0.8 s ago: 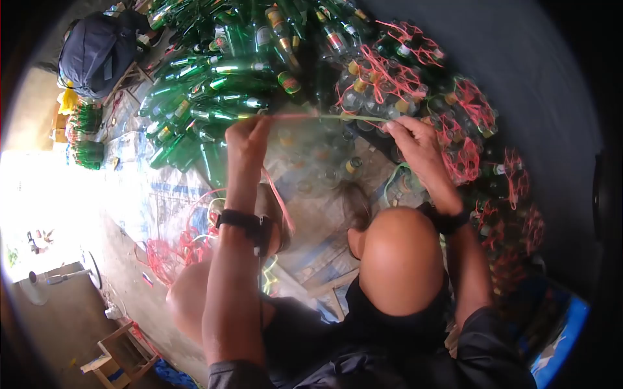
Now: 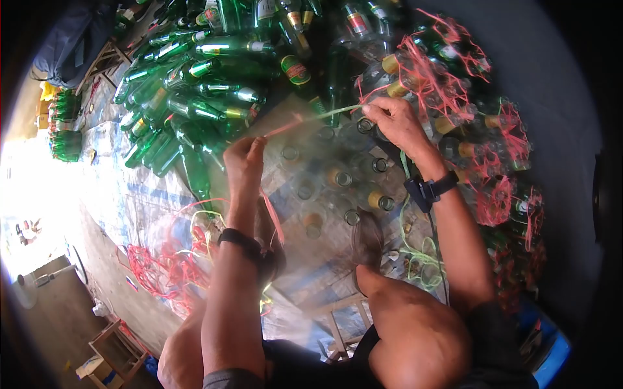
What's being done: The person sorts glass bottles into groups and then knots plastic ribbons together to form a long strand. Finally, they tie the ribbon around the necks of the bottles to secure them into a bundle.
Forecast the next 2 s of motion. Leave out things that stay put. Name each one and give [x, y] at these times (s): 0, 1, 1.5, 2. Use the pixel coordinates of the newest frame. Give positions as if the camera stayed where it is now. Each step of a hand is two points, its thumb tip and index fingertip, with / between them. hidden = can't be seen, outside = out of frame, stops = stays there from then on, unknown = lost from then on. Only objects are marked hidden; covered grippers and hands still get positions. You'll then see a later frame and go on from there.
knotted pink and green plastic ribbon: [315, 118] [287, 223] [289, 225] [368, 154]
left hand: [261, 135]/[262, 137] [280, 162]/[280, 166] [283, 162]/[282, 167] [289, 178]/[294, 180]
right hand: [367, 105]/[369, 108] [362, 137]/[361, 134] [364, 134]/[363, 139] [371, 154]/[373, 158]

